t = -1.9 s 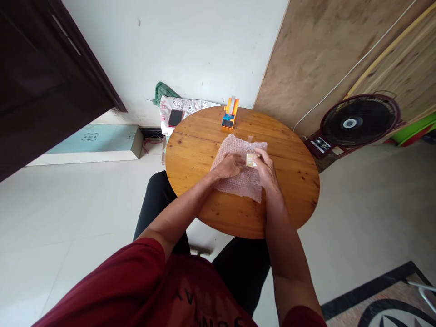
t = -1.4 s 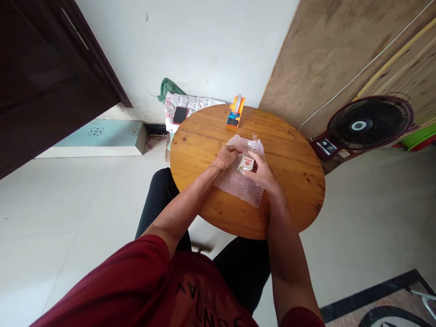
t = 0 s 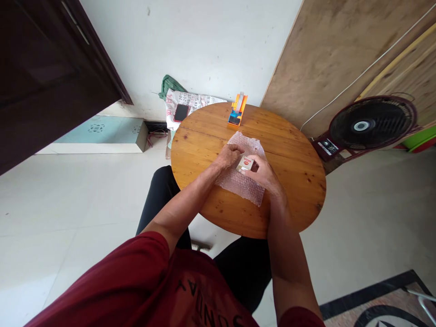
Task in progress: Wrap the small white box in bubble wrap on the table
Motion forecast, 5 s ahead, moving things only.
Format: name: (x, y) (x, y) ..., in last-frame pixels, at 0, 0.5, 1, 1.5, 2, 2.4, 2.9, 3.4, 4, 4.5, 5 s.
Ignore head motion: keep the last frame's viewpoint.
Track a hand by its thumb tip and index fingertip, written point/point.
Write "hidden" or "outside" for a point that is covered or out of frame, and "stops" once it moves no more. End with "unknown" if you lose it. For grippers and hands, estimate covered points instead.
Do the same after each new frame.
bubble wrap sheet: (243, 171) (243, 171) (242, 167) (242, 169) (243, 170) (242, 169) (242, 169) (245, 171) (247, 163) (253, 157) (249, 155)
left hand: (239, 155)/(245, 155) (238, 155)/(245, 155) (238, 155)/(245, 155) (239, 156)/(245, 155) (239, 156)/(245, 155) (238, 155)/(246, 155) (239, 154)/(245, 154) (228, 189)/(237, 178) (237, 177)/(239, 177) unknown
right hand: (243, 172)/(243, 161) (243, 172)/(243, 161) (246, 173)/(244, 157) (245, 172)/(243, 159) (245, 172)/(243, 159) (245, 173)/(243, 158) (245, 173)/(244, 158) (245, 173)/(243, 157) (245, 172)/(244, 156) (272, 154)/(256, 153) (256, 161)/(257, 164)

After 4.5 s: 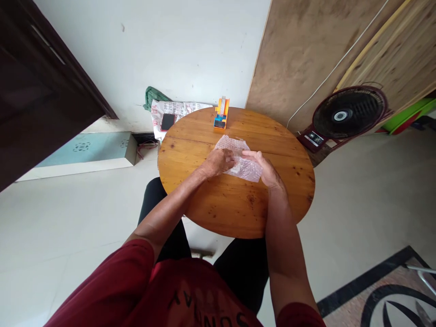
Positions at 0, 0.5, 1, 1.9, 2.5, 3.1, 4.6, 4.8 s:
right hand: (256, 153)/(242, 154) (244, 162)/(246, 165) (243, 162)/(243, 160) (243, 162)/(242, 159) (239, 164)/(236, 164) (236, 164)/(233, 164) stops

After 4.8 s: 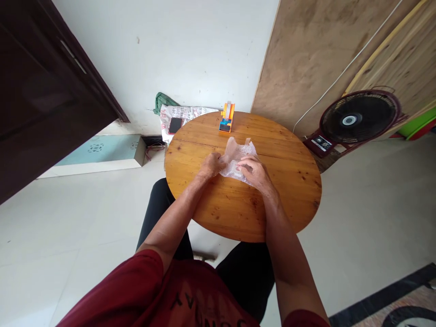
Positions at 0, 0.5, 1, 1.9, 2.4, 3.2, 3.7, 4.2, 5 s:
bubble wrap sheet: (238, 159) (240, 161) (243, 161) (243, 161) (248, 163) (247, 162) (246, 161) (245, 160) (242, 160)
left hand: (225, 165)/(221, 165) (233, 160)/(229, 162) (236, 167)/(238, 167) (236, 172)/(241, 171) stops
right hand: (240, 167)/(237, 168) (239, 167)/(237, 167) (239, 167)/(237, 168) (245, 168)/(241, 164) (254, 166)/(255, 167) (249, 169)/(257, 174) (250, 165)/(253, 161) (248, 165)/(251, 160) (245, 161)/(249, 152)

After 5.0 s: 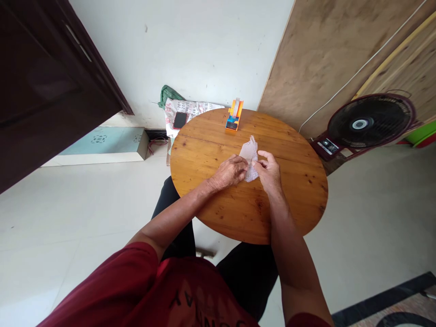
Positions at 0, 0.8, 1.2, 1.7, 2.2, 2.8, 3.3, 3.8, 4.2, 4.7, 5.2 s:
left hand: (244, 172)/(248, 172) (244, 172)/(245, 169) (243, 169)/(243, 170) (244, 169)/(241, 170) (245, 175)/(241, 174) (245, 174)/(246, 167) (244, 174)/(248, 160) (244, 174)/(251, 164) (244, 175)/(251, 166) (244, 175)/(252, 169) (244, 175)/(252, 169)
right hand: (252, 162)/(257, 153) (249, 172)/(248, 157) (244, 173)/(243, 158) (250, 170)/(249, 154) (249, 175)/(248, 157) (251, 169)/(252, 159) (248, 166)/(244, 167) (247, 166)/(243, 169) (252, 165)/(247, 162) (256, 156)/(259, 154) (247, 151)/(250, 151)

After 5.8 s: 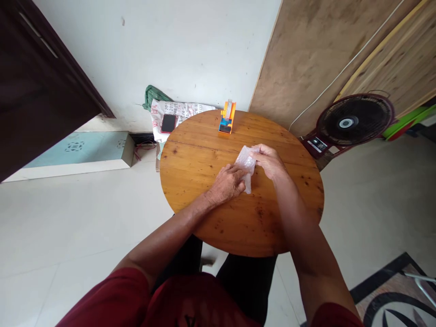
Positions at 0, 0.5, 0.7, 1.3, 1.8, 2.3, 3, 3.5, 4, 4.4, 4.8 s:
bubble wrap sheet: (246, 166) (242, 175) (243, 180) (242, 186) (240, 186) (241, 189) (239, 189) (240, 189) (242, 187) (245, 173) (245, 171)
left hand: (242, 182)/(248, 175) (240, 181)/(235, 160) (240, 182)/(242, 169) (241, 183)/(239, 176) (238, 184)/(238, 177) (236, 187)/(239, 180) (234, 189)/(248, 175) (237, 193)/(246, 179) (242, 191)/(241, 183) (247, 177)/(249, 175) (250, 172)/(251, 169)
right hand: (248, 154)/(252, 154) (249, 168)/(251, 170) (247, 176)/(249, 177) (245, 187)/(242, 187) (245, 189)/(242, 190) (244, 193)/(241, 192) (244, 197)/(237, 185) (242, 197)/(237, 183) (238, 194)/(238, 178) (244, 180)/(245, 168) (245, 173)/(244, 165)

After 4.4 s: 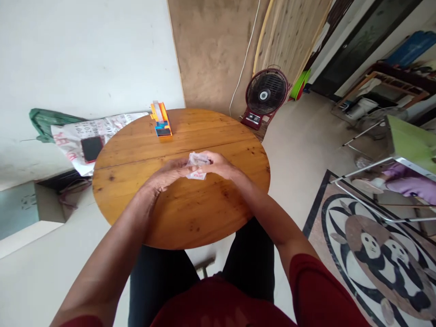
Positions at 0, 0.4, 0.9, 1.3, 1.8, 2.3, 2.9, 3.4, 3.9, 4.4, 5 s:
bubble wrap sheet: (198, 165) (197, 164) (196, 164) (195, 164) (198, 166) (195, 166) (195, 166) (191, 164) (188, 165) (189, 161) (192, 168)
left hand: (199, 169)/(202, 166) (199, 163)/(203, 160) (201, 166)/(203, 157) (202, 167)/(202, 157) (203, 172)/(203, 160) (202, 168)/(199, 162) (201, 168)/(199, 161) (199, 165)/(196, 158) (189, 162)/(193, 156) (185, 160)/(192, 152) (183, 160)/(186, 154)
right hand: (198, 172)/(197, 161) (198, 166)/(195, 159) (196, 163)/(195, 149) (196, 157)/(195, 151) (199, 154)/(198, 153) (198, 155)/(195, 159) (200, 156)/(197, 159) (197, 158)/(192, 163) (198, 161)/(187, 159) (195, 167)/(193, 142) (195, 174)/(192, 154)

